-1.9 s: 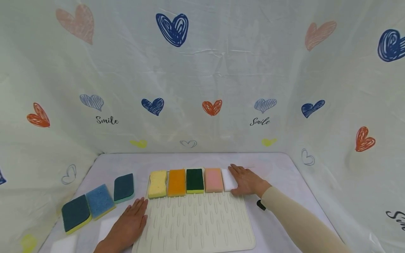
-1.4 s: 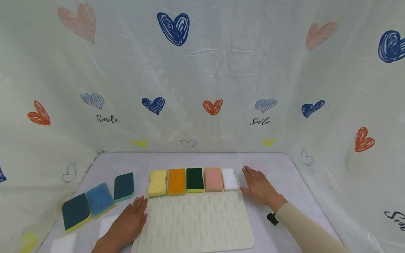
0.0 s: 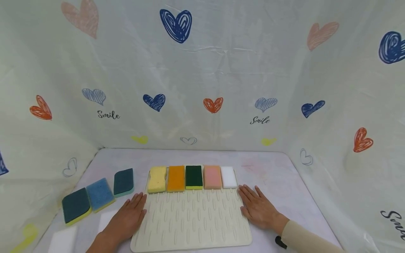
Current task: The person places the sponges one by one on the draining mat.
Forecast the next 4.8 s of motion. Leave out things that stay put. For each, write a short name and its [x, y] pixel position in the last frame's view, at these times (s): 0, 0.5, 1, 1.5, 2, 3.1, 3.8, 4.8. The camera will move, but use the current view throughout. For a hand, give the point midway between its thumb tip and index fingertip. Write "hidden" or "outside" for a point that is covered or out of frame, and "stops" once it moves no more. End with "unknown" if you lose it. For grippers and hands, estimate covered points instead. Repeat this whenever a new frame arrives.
dark teal sponge with mint base: [123, 182] [123, 182] [123, 182] [123, 182] [123, 182] [125, 183] [124, 177] [147, 209]
left hand: [142, 207] [143, 208] [142, 208] [133, 196] [120, 183] [120, 186] [117, 179] [144, 210]

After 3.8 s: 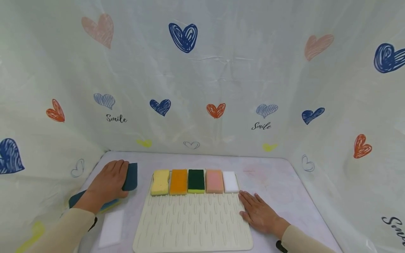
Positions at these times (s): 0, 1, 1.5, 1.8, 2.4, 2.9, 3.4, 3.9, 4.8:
dark teal sponge with mint base: [130, 177] [151, 209] [154, 216] [156, 215] [155, 215] stops
blue rectangular sponge: [109, 204] [109, 204] [109, 204] [109, 204] [109, 204] [109, 204] [109, 204] [109, 204] [113, 189]
left hand: [123, 179] [147, 210] [151, 218] [153, 218] [152, 218] [152, 218] [146, 198] [105, 193] [100, 197]

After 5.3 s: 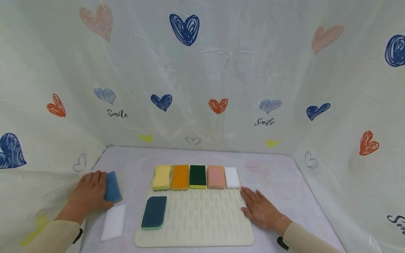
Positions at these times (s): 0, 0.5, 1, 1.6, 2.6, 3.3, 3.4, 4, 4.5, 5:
blue rectangular sponge: [112, 188] [115, 181] [140, 175] [174, 202] [178, 211] stops
left hand: [104, 191] [106, 184] [133, 176] [170, 201] [175, 213] [176, 215] [176, 215] [176, 214] [175, 207] [120, 187]

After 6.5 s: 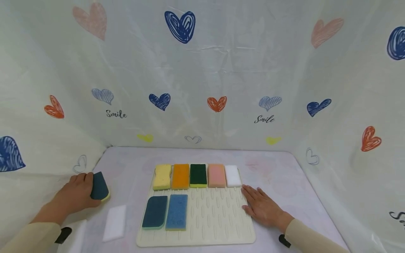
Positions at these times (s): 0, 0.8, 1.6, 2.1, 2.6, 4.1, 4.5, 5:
dark teal sponge with yellow base: [99, 187] [147, 169] [191, 189] [198, 199] [203, 209] stops
left hand: [91, 191] [141, 172] [188, 191] [195, 200] [202, 211] [198, 212] stops

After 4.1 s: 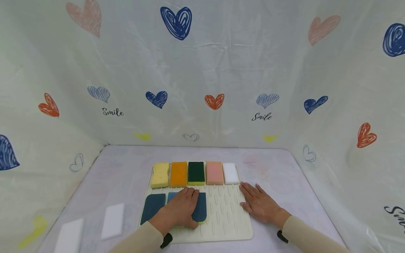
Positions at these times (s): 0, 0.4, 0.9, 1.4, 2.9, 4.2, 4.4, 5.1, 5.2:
white foam sponge: [113, 221] [113, 221] [113, 221] [113, 221] [115, 219] [149, 174] [165, 173] [218, 193] [223, 200]
left hand: [196, 210] [196, 210] [197, 210] [199, 206] [109, 225] [144, 177] [161, 176] [214, 196] [220, 201]

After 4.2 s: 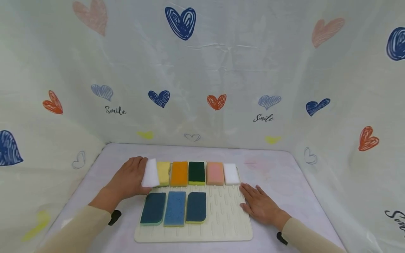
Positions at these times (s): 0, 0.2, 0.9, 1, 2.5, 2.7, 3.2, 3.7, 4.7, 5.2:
white foam sponge: [151, 173] [166, 172] [218, 194] [224, 200] [220, 207] stops
white foam sponge: [66, 223] [66, 223] [66, 223] [66, 223] [66, 223] [66, 223] [66, 223] [66, 223] [74, 235] [75, 233]
left hand: [145, 176] [162, 175] [215, 196] [220, 201] [216, 211] [216, 210] [216, 210] [198, 194] [71, 234] [65, 240]

